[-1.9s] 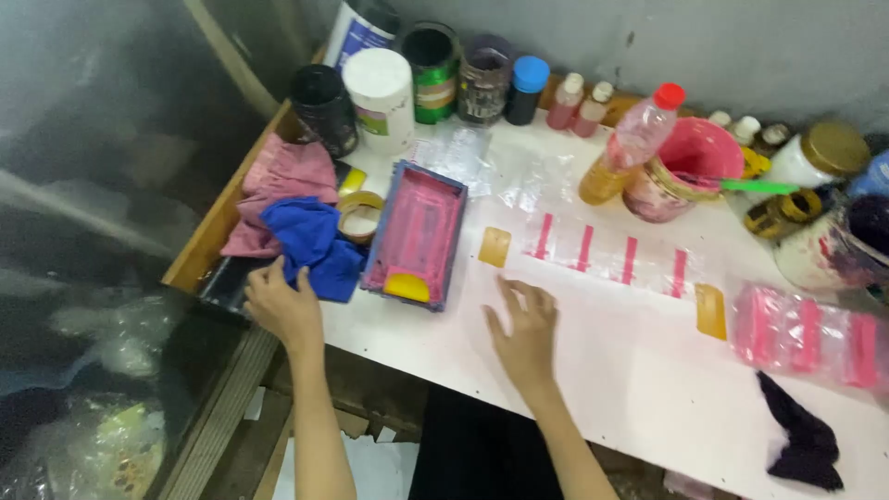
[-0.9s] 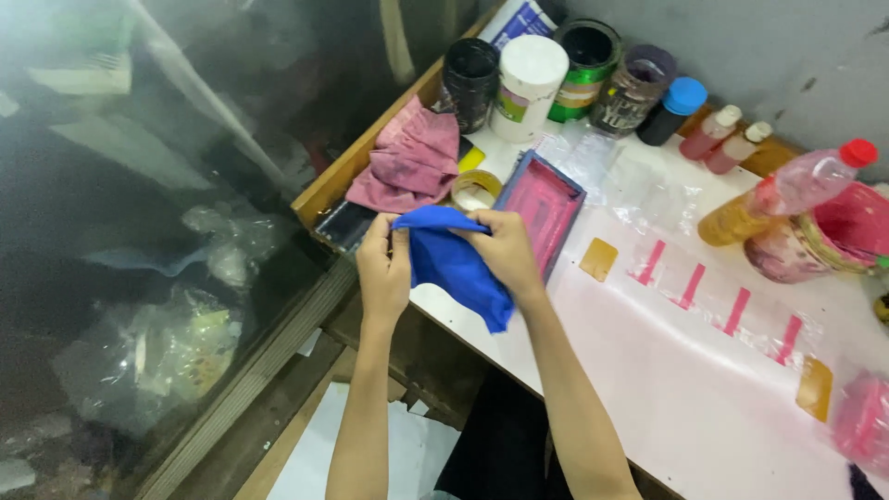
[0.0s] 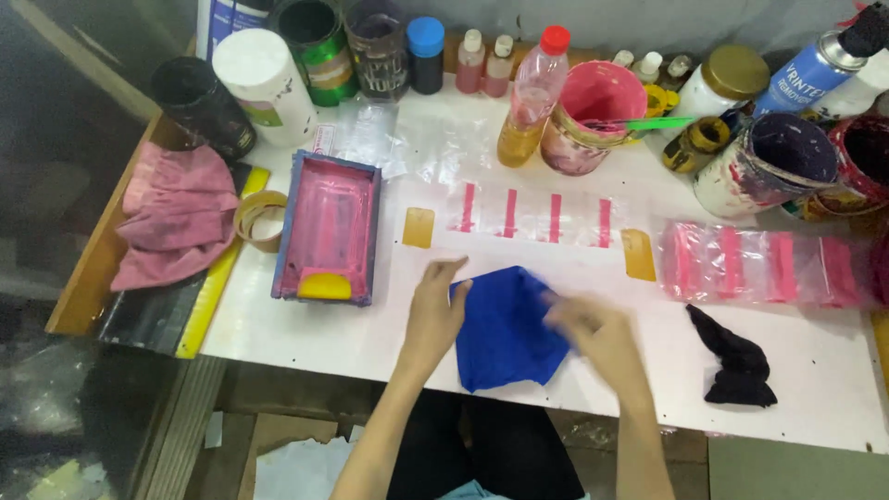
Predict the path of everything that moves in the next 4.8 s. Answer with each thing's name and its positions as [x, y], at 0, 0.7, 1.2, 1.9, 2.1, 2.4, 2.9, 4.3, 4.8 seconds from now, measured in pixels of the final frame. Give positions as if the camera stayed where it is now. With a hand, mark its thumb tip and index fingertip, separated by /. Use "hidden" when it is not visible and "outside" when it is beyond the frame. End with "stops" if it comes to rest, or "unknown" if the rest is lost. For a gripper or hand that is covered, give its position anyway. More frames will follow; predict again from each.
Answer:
blue cloth: [507, 328] [494, 322] [457, 307] [449, 299] [449, 300] [447, 288] [494, 243] [477, 224] [443, 221]
clear plastic strip with four pink stripes: [533, 215] [533, 215] [533, 215] [533, 216] [533, 216] [539, 211] [562, 201] [363, 149] [340, 151]
left hand: [466, 278]/[466, 258] [421, 289]/[430, 266] [393, 275]/[400, 253] [451, 203]/[439, 210] [452, 207]/[447, 209] [472, 182]/[469, 186] [512, 148]/[510, 150] [315, 168]/[330, 130] [286, 179]/[304, 133]
right hand: [546, 313]/[543, 311] [459, 332]/[456, 290] [428, 309]/[415, 277] [411, 301]/[409, 276] [415, 297]/[416, 283] [420, 281]/[413, 262] [472, 233]/[476, 204] [454, 217]/[449, 189] [419, 218]/[414, 187]

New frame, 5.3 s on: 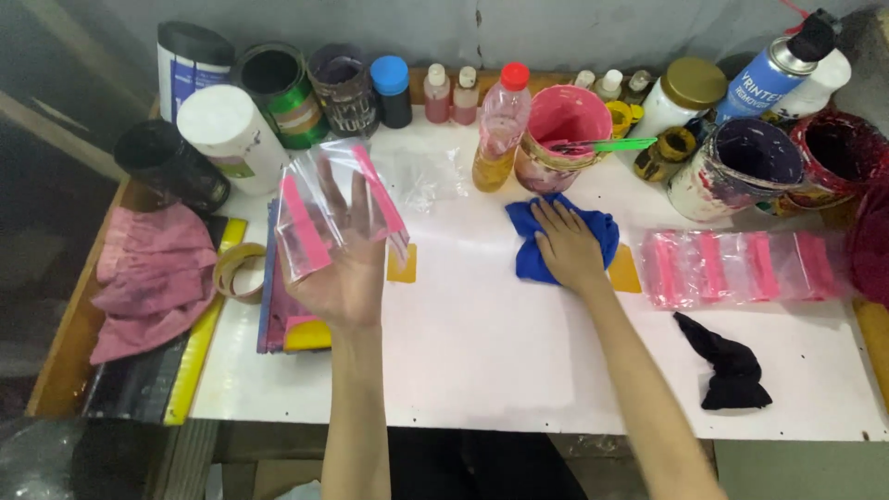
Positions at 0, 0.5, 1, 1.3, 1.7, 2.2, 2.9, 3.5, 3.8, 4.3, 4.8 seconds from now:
blue cloth: [561, 240] [552, 343] [591, 232] [611, 318] [476, 306] [410, 303] [586, 318] [677, 369] [690, 376] [513, 251] [453, 378]
clear plastic strip with four pink stripes: [340, 206] [420, 216] [404, 235] [379, 228] [314, 218] [280, 250] [393, 262] [401, 272] [411, 275] [481, 206] [571, 201]
black rag: [729, 365] [729, 365] [729, 365] [729, 365] [729, 365] [729, 365] [729, 365] [757, 388] [783, 393] [775, 393] [775, 393]
left hand: [281, 233]/[288, 203] [356, 229]/[371, 190] [344, 254]/[355, 209] [319, 245]/[328, 203] [246, 236]/[260, 182] [214, 267]/[247, 200] [337, 268]/[355, 220] [351, 286]/[368, 228] [358, 286]/[372, 228] [398, 206]/[411, 180] [485, 182]/[520, 148]
right hand: [538, 233]/[533, 208] [529, 340]/[521, 307] [576, 216]/[594, 196] [589, 303]/[608, 277] [448, 301]/[453, 268] [385, 303]/[374, 274] [559, 312]/[550, 278] [653, 354]/[649, 319] [666, 354]/[682, 325] [478, 238]/[498, 214] [424, 346]/[411, 329]

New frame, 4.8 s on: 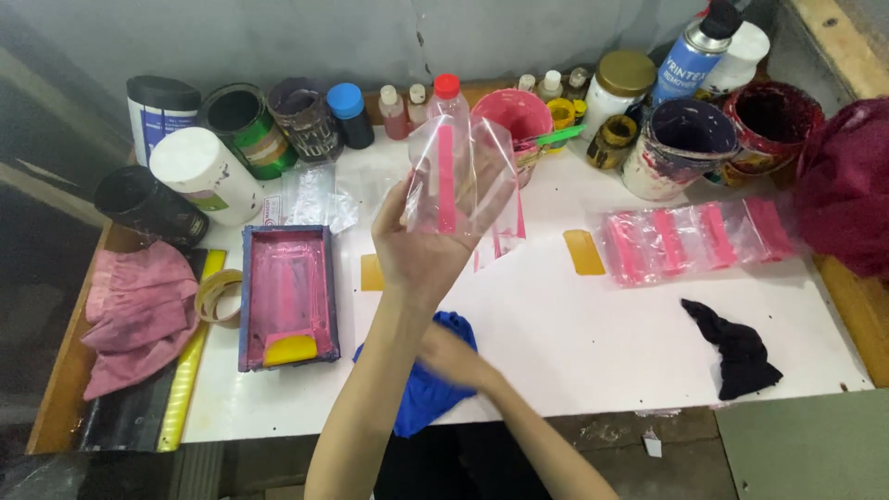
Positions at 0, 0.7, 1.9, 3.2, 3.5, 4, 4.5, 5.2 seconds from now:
blue cloth: [428, 372] [434, 369] [435, 367] [470, 360] [482, 359] [485, 396] [455, 389] [494, 390]
clear plastic strip with four pink stripes: [469, 181] [496, 243] [477, 269] stops
left hand: [408, 178]/[440, 145] [401, 236]/[407, 234] [423, 314]/[398, 308] [430, 366]/[450, 327] [457, 333]/[478, 323] [463, 355]/[468, 361] [449, 356]/[470, 342] [487, 361]/[483, 363]
right hand: [400, 347]/[389, 333] [599, 236]/[561, 227] [494, 309]/[500, 290] [508, 345]/[496, 336] [505, 342]/[499, 329] [504, 352]/[485, 338] [465, 391]/[476, 351] [494, 376]/[493, 344]

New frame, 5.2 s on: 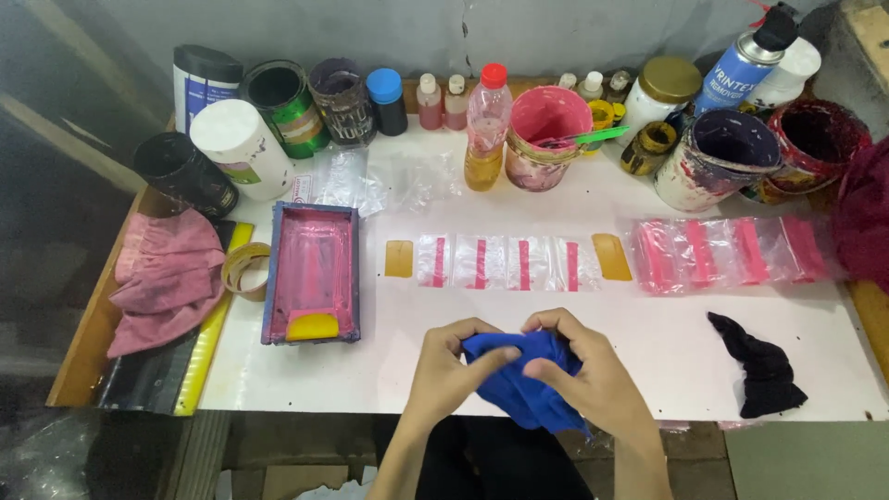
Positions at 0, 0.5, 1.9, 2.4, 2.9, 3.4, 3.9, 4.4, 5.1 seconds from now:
blue cloth: [528, 375] [535, 335] [517, 394] [499, 370] [467, 270] [464, 271] [465, 283] [459, 277] [462, 270]
left hand: [518, 348]/[513, 350] [487, 325]/[500, 311] [499, 361]/[498, 356] [477, 337]/[478, 328] [424, 246]/[431, 228] [457, 230]/[447, 202] [457, 232]/[440, 190] stops
right hand: [526, 363]/[522, 333] [505, 355]/[506, 338] [505, 375]/[504, 364] [483, 361]/[483, 328] [463, 274]/[458, 262] [457, 275]/[456, 267] [461, 291]/[454, 282] [462, 285]/[455, 275] [462, 278]/[456, 272]

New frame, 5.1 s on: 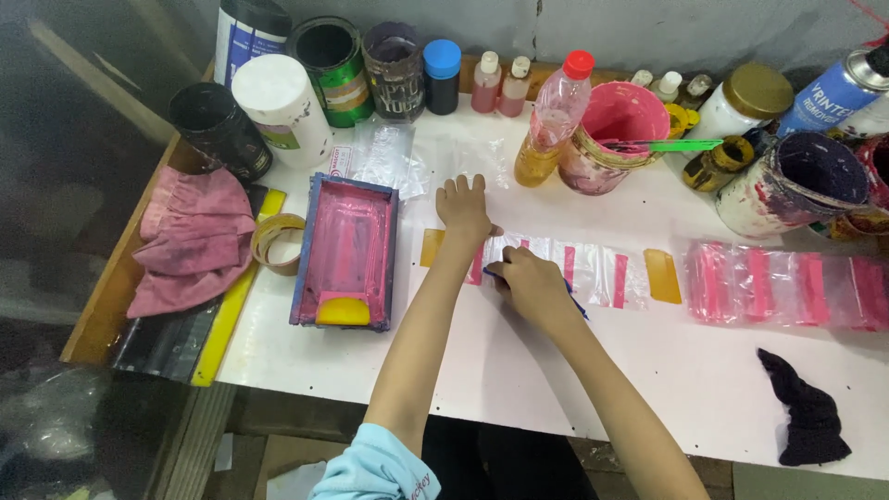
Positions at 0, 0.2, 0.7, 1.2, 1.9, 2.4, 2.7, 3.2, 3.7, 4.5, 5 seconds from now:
blue cloth: [500, 275] [504, 288] [517, 281] [516, 275] [557, 276] [548, 282] [549, 286] [553, 285] [550, 293] [549, 296] [552, 307]
left hand: [493, 232]/[478, 187] [494, 233]/[477, 188] [495, 233]/[477, 187] [496, 235]/[476, 188] [503, 229]/[494, 192] [538, 245]/[528, 218] [539, 245]/[527, 205] stops
right hand: [500, 284]/[494, 276] [502, 298]/[494, 293] [516, 289]/[513, 281] [523, 281]/[513, 278] [551, 281]/[545, 276] [542, 290]/[539, 286] [546, 293]/[544, 295] [552, 292]/[547, 290] [549, 306]/[542, 301] [548, 302]/[544, 303] [546, 314]/[537, 310]

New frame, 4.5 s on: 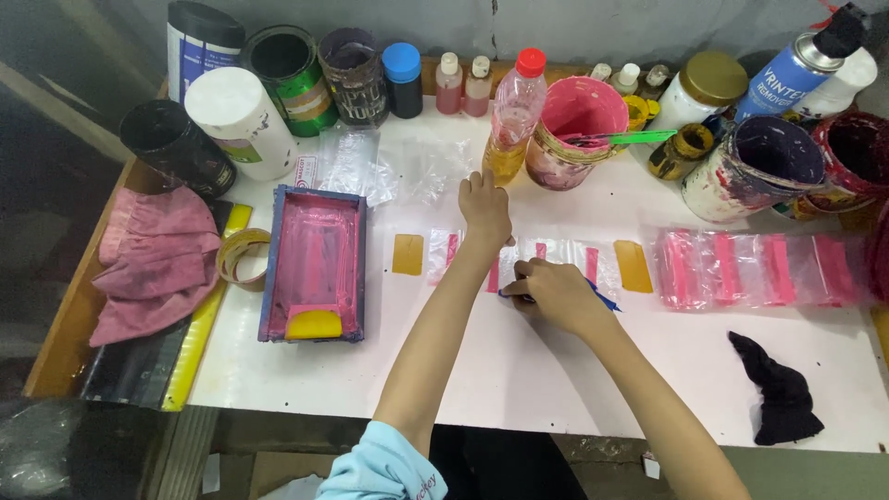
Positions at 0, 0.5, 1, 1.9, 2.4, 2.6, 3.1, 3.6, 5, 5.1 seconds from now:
blue cloth: [521, 293] [524, 304] [557, 298] [541, 311] [539, 290] [539, 289] [549, 287] [619, 294] [650, 308] [656, 310]
left hand: [508, 239]/[496, 196] [507, 240]/[495, 199] [530, 251]/[522, 226] [520, 254]/[508, 218] [517, 253]/[506, 219] [517, 252]/[506, 219] [517, 254]/[504, 218] [520, 255]/[504, 218] [557, 247]/[545, 210] [556, 242]/[545, 212]
right hand: [519, 300]/[517, 301] [519, 312]/[510, 308] [549, 303]/[544, 294] [542, 321]/[531, 316] [538, 296]/[527, 290] [536, 297]/[528, 292] [543, 290]/[538, 288] [548, 290]/[536, 290] [567, 303]/[560, 307] [576, 301]/[558, 302]

